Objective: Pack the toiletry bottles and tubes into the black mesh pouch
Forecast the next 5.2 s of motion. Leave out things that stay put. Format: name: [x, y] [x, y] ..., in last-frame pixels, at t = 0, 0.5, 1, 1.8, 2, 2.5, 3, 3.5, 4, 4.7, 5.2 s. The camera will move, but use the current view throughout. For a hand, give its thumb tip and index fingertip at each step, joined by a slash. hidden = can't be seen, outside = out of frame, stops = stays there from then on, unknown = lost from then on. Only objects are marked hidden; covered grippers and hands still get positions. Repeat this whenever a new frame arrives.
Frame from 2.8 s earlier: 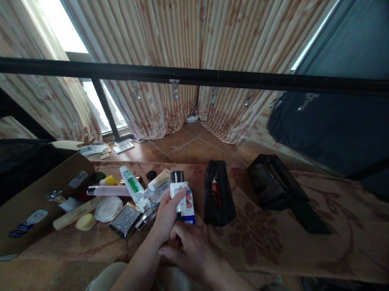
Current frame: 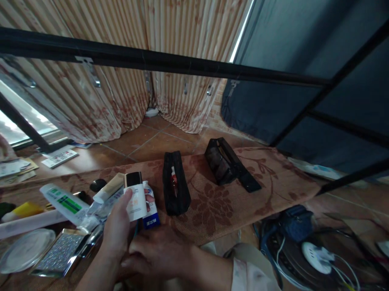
left hand: [136, 191]/[145, 190] [135, 196]/[145, 191] [139, 195]/[146, 191] [146, 195]/[149, 199] [144, 194]/[148, 199] [144, 195]/[148, 200] [144, 195]/[150, 200] [145, 195]/[150, 201] [145, 195]/[150, 201] [146, 196]/[150, 200] [143, 194]/[151, 199]
right hand: [120, 271]/[136, 257] [161, 265]/[171, 261] [178, 237]/[182, 239] [186, 184]/[191, 180] [183, 188]/[185, 182] [189, 190]/[180, 184] [185, 190]/[180, 182] [183, 190]/[180, 181] [176, 194]/[180, 179] stops

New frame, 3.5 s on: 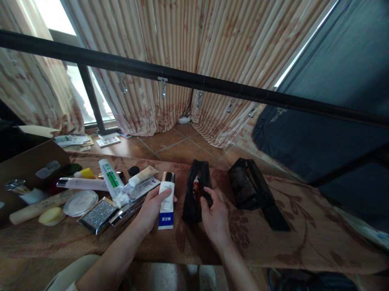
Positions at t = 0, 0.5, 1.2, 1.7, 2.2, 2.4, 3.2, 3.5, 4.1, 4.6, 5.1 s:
left hand: [173, 191]/[174, 197] [173, 191]/[174, 197] [173, 191]/[174, 197] [171, 188]/[175, 196] [169, 188]/[174, 196] [169, 188]/[173, 196] [172, 195]/[173, 190] [172, 192]/[173, 188] [169, 183]/[173, 190] [159, 180]/[171, 187] [160, 181]/[170, 185]
right hand: [205, 198]/[204, 188] [198, 199]/[204, 187] stops

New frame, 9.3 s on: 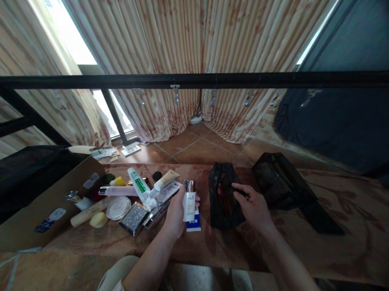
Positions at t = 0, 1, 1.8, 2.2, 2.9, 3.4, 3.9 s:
left hand: [185, 186]/[197, 192] [192, 188]/[191, 195] [192, 189]/[193, 195] [197, 196]/[194, 193] [195, 190]/[196, 188] stops

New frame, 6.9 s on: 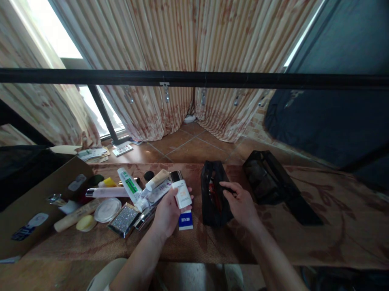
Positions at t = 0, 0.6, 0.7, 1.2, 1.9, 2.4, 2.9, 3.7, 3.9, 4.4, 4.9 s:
left hand: [179, 189]/[185, 183] [180, 188]/[186, 185] [180, 188]/[185, 185] [180, 187]/[186, 186] [184, 186]/[189, 188] [188, 189]/[189, 188] [192, 194]/[190, 192] [183, 185]/[189, 189] [182, 185]/[188, 188] [179, 185]/[187, 189] [178, 185]/[187, 189]

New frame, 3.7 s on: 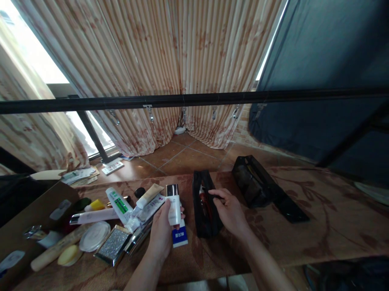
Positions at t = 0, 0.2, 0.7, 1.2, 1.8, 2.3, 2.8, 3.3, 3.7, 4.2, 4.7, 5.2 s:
left hand: [173, 199]/[179, 202] [171, 199]/[179, 201] [169, 200]/[178, 202] [168, 200]/[178, 203] [168, 200]/[178, 202] [167, 200]/[178, 202] [170, 199]/[179, 202] [173, 200]/[180, 203] [179, 204]/[179, 201] [183, 211]/[180, 201] [183, 210]/[181, 203] [182, 207]/[181, 204]

